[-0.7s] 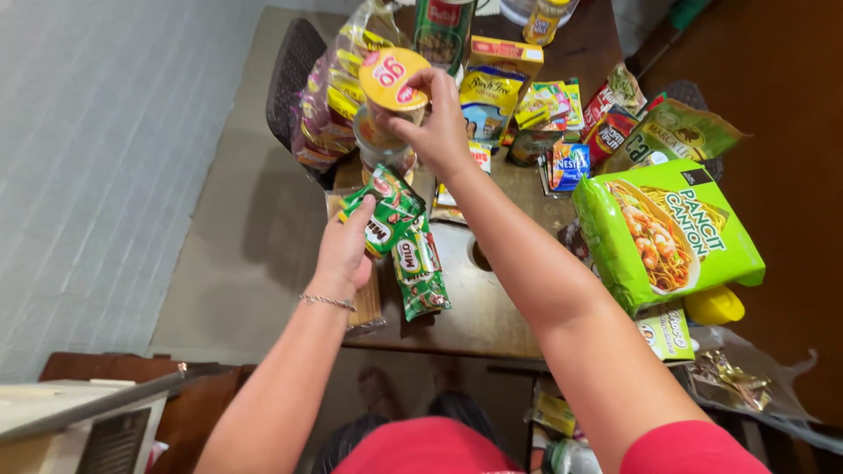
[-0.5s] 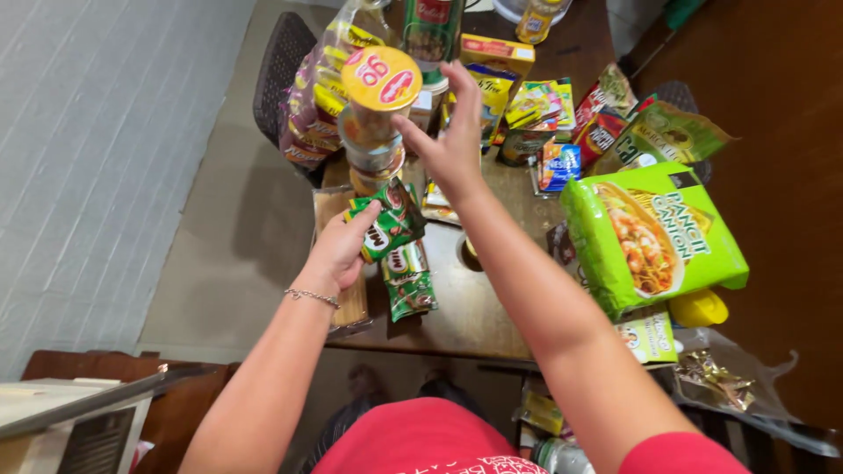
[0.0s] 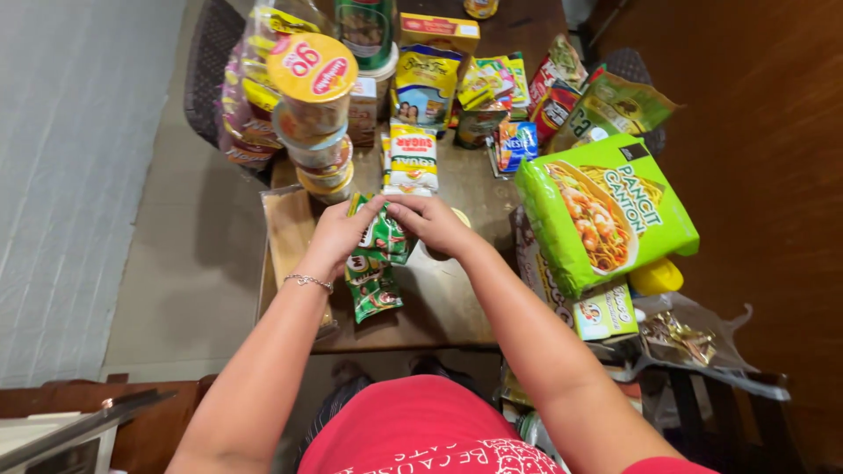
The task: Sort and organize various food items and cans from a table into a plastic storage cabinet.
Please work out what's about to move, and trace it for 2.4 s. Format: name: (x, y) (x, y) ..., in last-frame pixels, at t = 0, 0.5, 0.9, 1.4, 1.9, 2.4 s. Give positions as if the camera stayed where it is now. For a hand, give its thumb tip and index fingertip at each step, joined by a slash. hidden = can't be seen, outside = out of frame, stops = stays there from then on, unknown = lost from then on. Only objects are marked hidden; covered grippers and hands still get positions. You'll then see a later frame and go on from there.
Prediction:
green Milo sachet bunch: (382, 230) (402, 220) (399, 227) (403, 226) (402, 234) (413, 226)
left hand: (378, 199)/(384, 210) (378, 196)/(366, 202) (374, 197)/(362, 201) (400, 212)/(385, 201) (402, 201)/(398, 196) (438, 134)/(434, 124)
right hand: (392, 210)/(381, 202) (419, 213)/(415, 209) (417, 221)/(420, 217) (417, 222)/(419, 214) (410, 219)/(416, 198) (474, 86)/(471, 80)

